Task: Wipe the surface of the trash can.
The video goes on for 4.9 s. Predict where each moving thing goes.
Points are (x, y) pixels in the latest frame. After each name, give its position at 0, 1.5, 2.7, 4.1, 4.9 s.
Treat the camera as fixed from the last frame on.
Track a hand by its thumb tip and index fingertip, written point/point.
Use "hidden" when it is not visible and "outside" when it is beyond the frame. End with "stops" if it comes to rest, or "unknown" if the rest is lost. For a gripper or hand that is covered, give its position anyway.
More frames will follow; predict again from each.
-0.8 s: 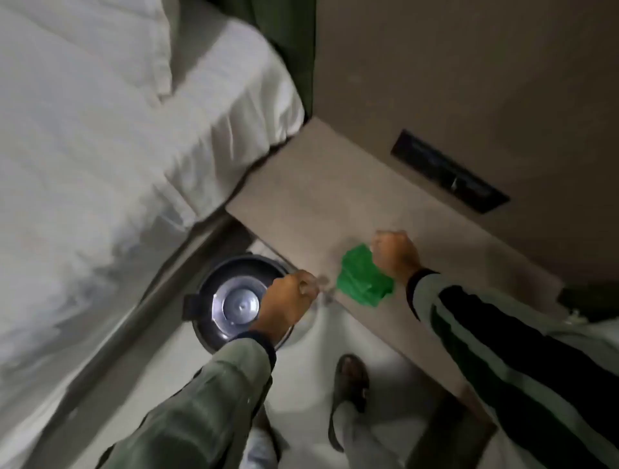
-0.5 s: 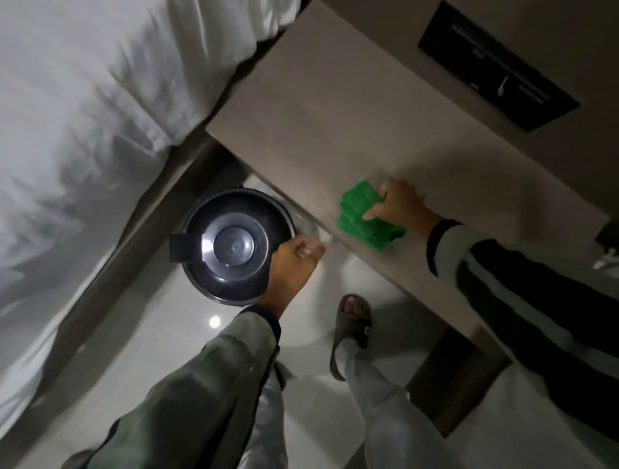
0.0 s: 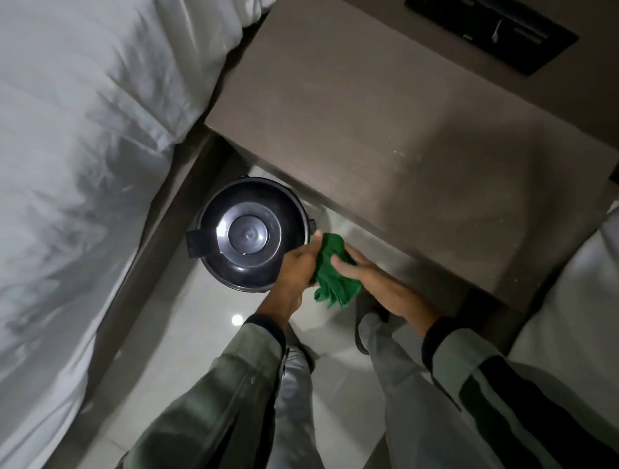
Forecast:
green cloth: (335, 273) (320, 255) (317, 257) (285, 277) (360, 261)
black lidded trash can: (251, 234) (258, 248) (256, 276) (262, 306) (289, 281)
left hand: (320, 232)/(329, 252) (242, 228)/(212, 202) (254, 275)/(221, 249) (284, 363)/(251, 294) (347, 282)/(308, 251)
right hand: (325, 266)/(329, 250) (306, 258)/(320, 258) (315, 271)/(319, 254) (293, 295)/(281, 274) (358, 263)/(366, 256)

